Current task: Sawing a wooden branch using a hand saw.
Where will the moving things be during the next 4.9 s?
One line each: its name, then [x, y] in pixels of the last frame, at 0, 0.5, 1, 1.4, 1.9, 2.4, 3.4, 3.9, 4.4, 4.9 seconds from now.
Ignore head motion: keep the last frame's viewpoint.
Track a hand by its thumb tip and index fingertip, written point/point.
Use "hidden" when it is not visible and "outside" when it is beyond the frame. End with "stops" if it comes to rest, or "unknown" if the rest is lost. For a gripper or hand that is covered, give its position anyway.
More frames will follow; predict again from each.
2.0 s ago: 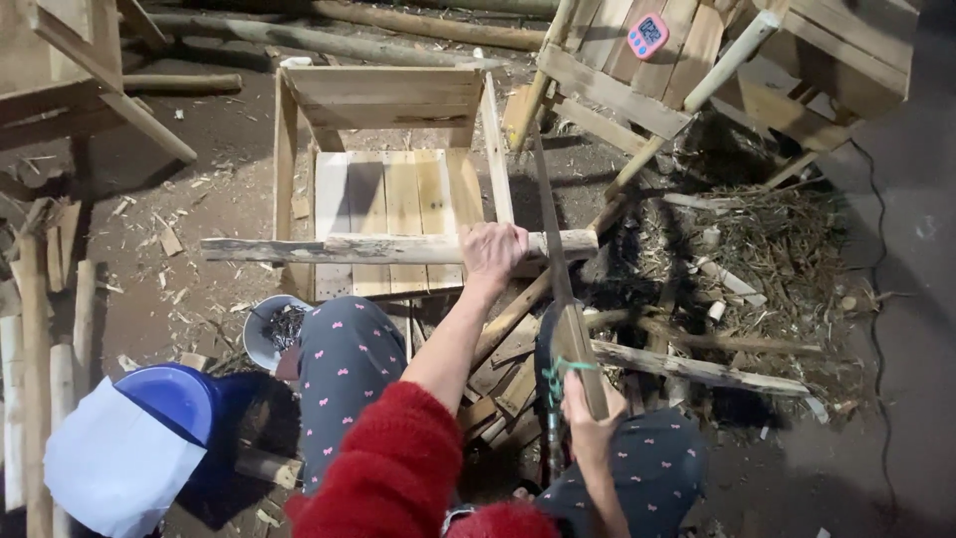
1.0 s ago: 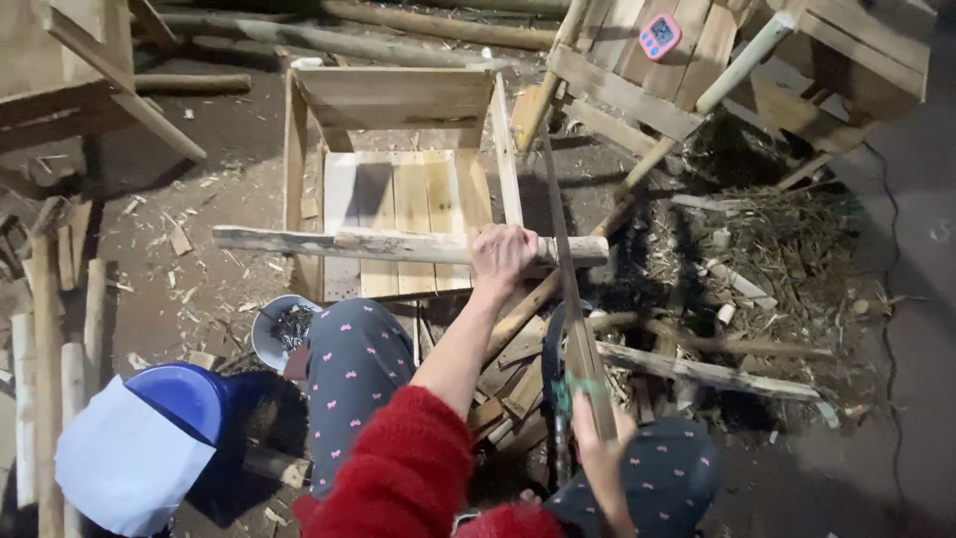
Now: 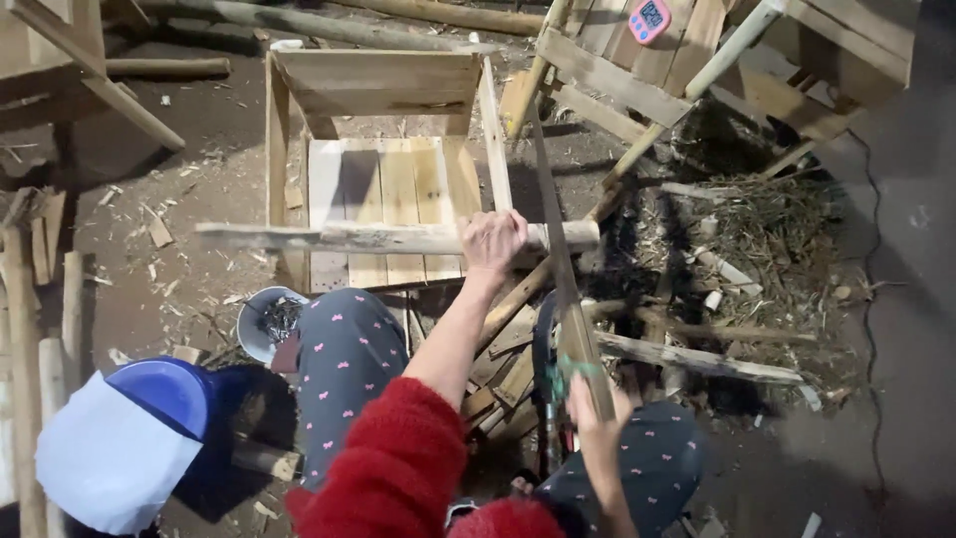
hand saw with wooden handle: [565, 281] [561, 320] [555, 320] [554, 310] [558, 310] [558, 306] [559, 317] [555, 315] [560, 321] [559, 286]
peeled wooden branch: [397, 239] [389, 236] [380, 251] [376, 240] [377, 239] [380, 237] [381, 241] [376, 238] stops
left hand: [506, 213]/[504, 232] [502, 207]/[498, 233] [499, 211]/[491, 235] [514, 230]/[505, 215] [490, 231]/[491, 226] [490, 235]/[489, 232] [490, 243]/[490, 238] [492, 251]/[488, 234] [493, 234]/[491, 231] [484, 224]/[491, 226]
right hand: [575, 385]/[570, 386] [568, 431]/[570, 428] [561, 425]/[563, 422] [569, 419]/[562, 423] [573, 416]/[569, 423] [572, 405]/[568, 410] [576, 423]/[572, 426] [567, 415]/[568, 418] [580, 440]/[580, 439] [584, 394]/[579, 403]

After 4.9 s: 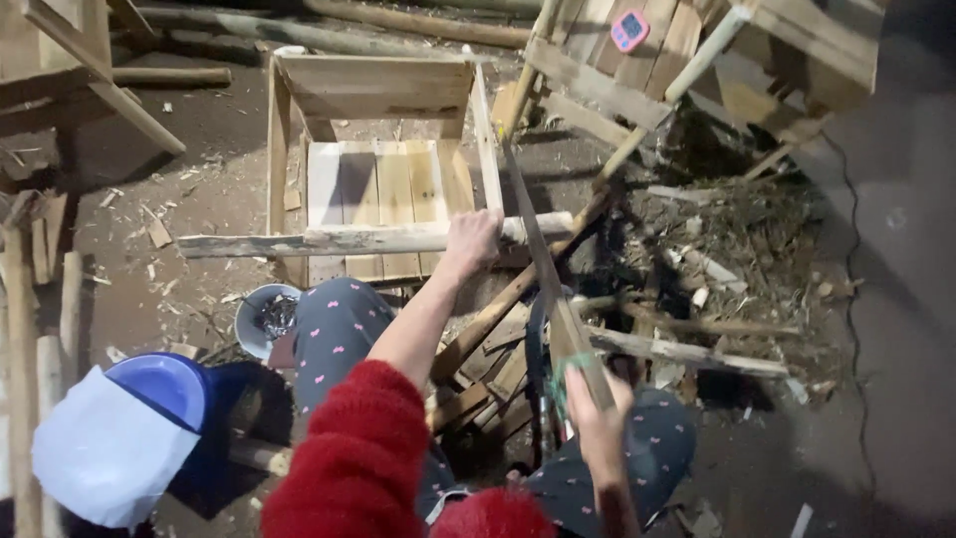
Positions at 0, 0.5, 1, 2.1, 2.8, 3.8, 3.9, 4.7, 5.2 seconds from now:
hand saw with wooden handle: [550, 284] [552, 277] [547, 279] [550, 309] [560, 321] [608, 280] [602, 275] [581, 281] [574, 281]
left hand: [481, 232]/[488, 233] [486, 237]/[493, 233] [489, 239]/[493, 237] [491, 243]/[491, 238] [498, 234]/[496, 235] [514, 244]/[521, 209] [514, 241]/[526, 209] [530, 245]/[520, 207] [536, 240]/[515, 215]
right hand: [573, 386]/[569, 395] [569, 373]/[565, 382] [564, 376]/[563, 386] [564, 413]/[561, 422] [577, 415]/[573, 421] [605, 388]/[602, 402] [602, 376]/[599, 394] [575, 373]/[567, 380] [564, 372]/[558, 377]

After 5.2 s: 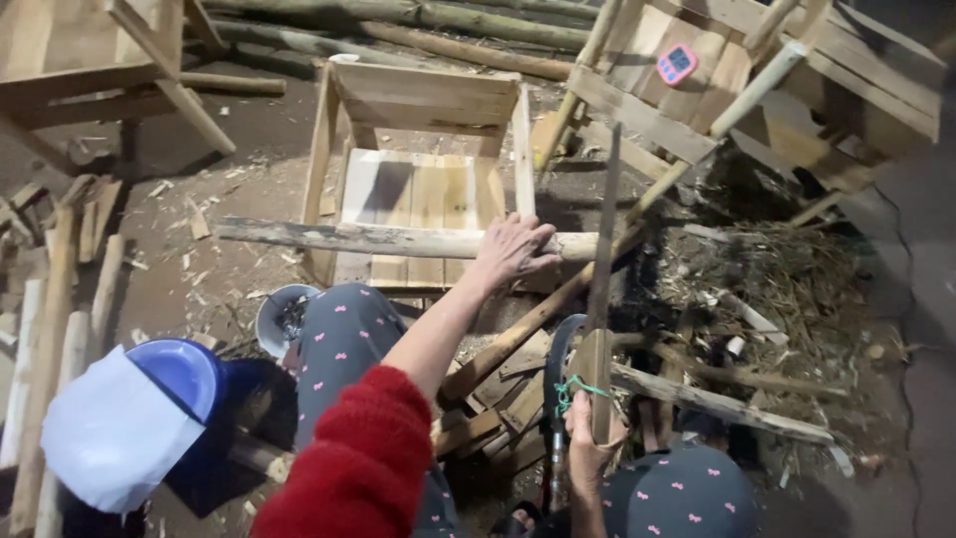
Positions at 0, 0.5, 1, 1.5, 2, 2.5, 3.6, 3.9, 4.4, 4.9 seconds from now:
hand saw with wooden handle: [599, 302] [595, 299] [595, 300] [596, 298] [596, 297] [597, 295] [575, 300] [573, 300] [578, 298] [576, 314]
left hand: [561, 258]/[542, 231] [549, 232]/[542, 234] [560, 252]/[541, 231] [554, 239]/[542, 231] [557, 239]/[541, 232] [555, 239]/[539, 233] [521, 245]/[518, 251] stops
right hand: [581, 396]/[574, 401] [577, 395]/[570, 403] [576, 395]/[571, 398] [575, 396]/[570, 400] [575, 398]/[570, 400] [589, 405]/[574, 396] [582, 408]/[577, 410] [578, 407]/[574, 408] [585, 396]/[577, 403] [592, 421]/[587, 422]

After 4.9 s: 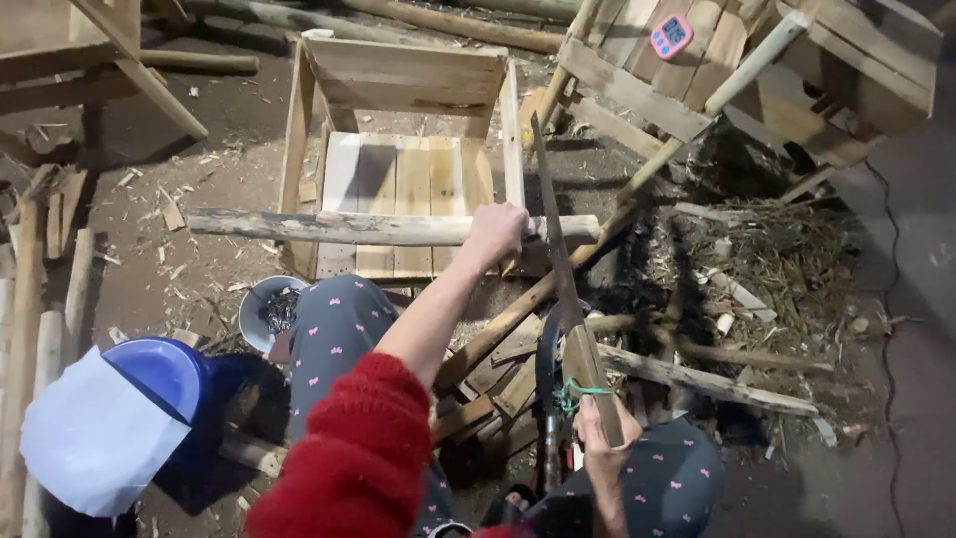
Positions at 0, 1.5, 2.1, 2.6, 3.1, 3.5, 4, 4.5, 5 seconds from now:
hand saw with wooden handle: [568, 296] [579, 327] [574, 264] [562, 272] [560, 275] [578, 282] [570, 287] [566, 284] [567, 275]
right hand: [586, 403]/[582, 404] [596, 441]/[594, 437] [590, 363]/[583, 369] [580, 370]/[574, 371] [580, 361]/[572, 377] [588, 394]/[582, 391] [582, 392]/[577, 393] [578, 385]/[574, 387] [582, 376]/[578, 376]

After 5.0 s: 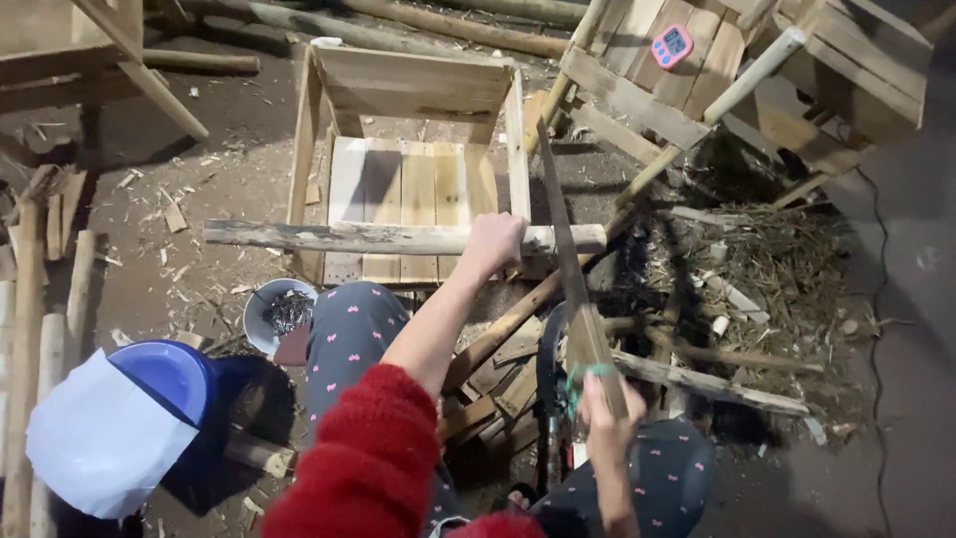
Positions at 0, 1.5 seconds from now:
hand saw with wooden handle: [574, 284] [586, 342]
right hand: [588, 382]/[584, 382] [605, 459]/[595, 469]

